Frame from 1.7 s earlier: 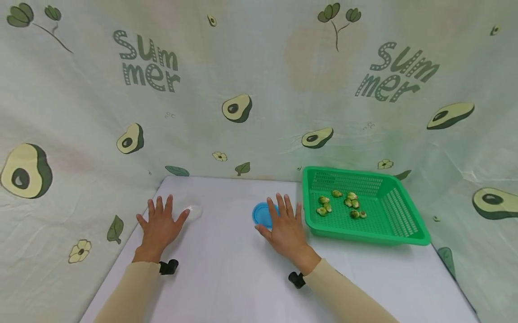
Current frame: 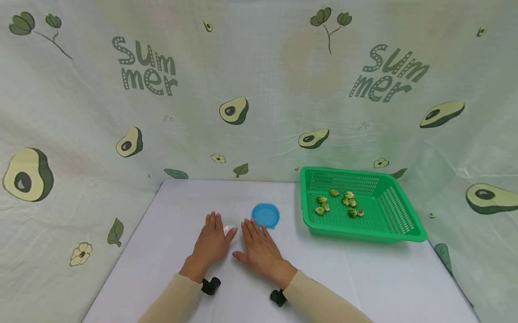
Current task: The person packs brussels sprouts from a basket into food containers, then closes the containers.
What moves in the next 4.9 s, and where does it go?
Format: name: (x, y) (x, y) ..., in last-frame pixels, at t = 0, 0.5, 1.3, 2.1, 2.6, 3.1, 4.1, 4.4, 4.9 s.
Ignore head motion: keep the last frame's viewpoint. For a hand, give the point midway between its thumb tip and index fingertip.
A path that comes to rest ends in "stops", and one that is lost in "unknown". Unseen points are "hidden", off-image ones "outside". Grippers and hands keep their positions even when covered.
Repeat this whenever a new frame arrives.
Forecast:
clear plastic food container: (229, 233) (245, 242) (258, 246) (262, 251) (262, 250) (262, 250) (261, 249) (259, 246) (255, 245)
left hand: (225, 225) (238, 242) (250, 239) (256, 250) (254, 247) (252, 243) (249, 241) (247, 238) (242, 238)
right hand: (238, 242) (249, 244) (264, 245) (270, 254) unknown

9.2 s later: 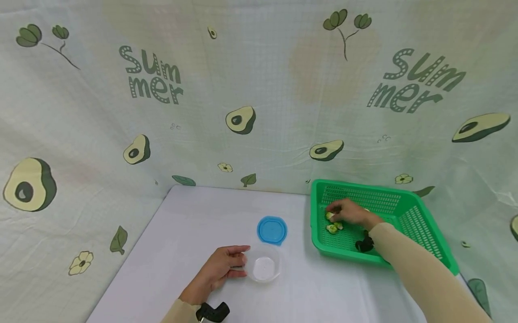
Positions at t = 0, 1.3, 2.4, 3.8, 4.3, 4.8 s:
brussels sprout: (331, 216) (333, 209) (335, 205) (321, 208) (312, 216) (303, 224)
right hand: (331, 217) (333, 210) (336, 205) (326, 207) (317, 215) (308, 222)

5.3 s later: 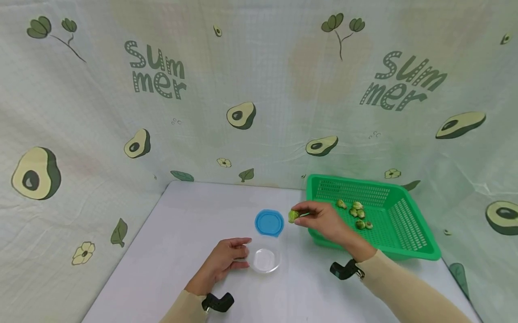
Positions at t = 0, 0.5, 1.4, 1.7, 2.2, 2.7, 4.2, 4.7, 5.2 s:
brussels sprout: (293, 215) (284, 224) (267, 240) (263, 245) (260, 250) (260, 251) (259, 259) stops
right hand: (296, 219) (285, 228) (267, 244) (263, 248) (259, 254) (260, 255) (263, 249) (263, 248) (268, 239)

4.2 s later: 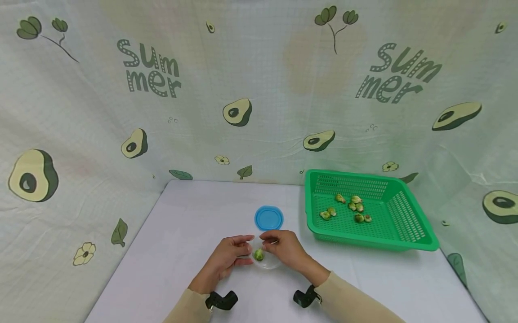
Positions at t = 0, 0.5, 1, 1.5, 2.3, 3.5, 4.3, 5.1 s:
right hand: (262, 246) (262, 244) (267, 235) (288, 216) (335, 180) (336, 191) (335, 204) (333, 209)

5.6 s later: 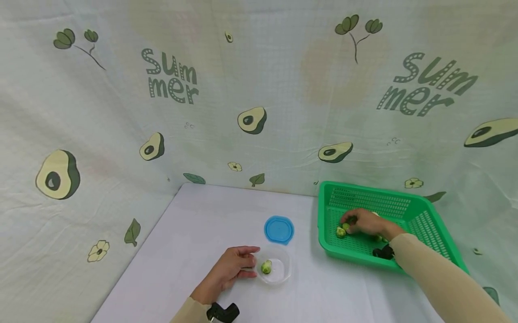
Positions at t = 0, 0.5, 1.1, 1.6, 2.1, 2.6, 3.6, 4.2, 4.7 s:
brussels sprout: (346, 227) (345, 219) (344, 212) (342, 207) (342, 206) (341, 210) (330, 224) (313, 234) (299, 242)
right hand: (348, 230) (346, 222) (346, 215) (345, 210) (344, 209) (343, 214) (334, 227) (316, 238) (303, 246)

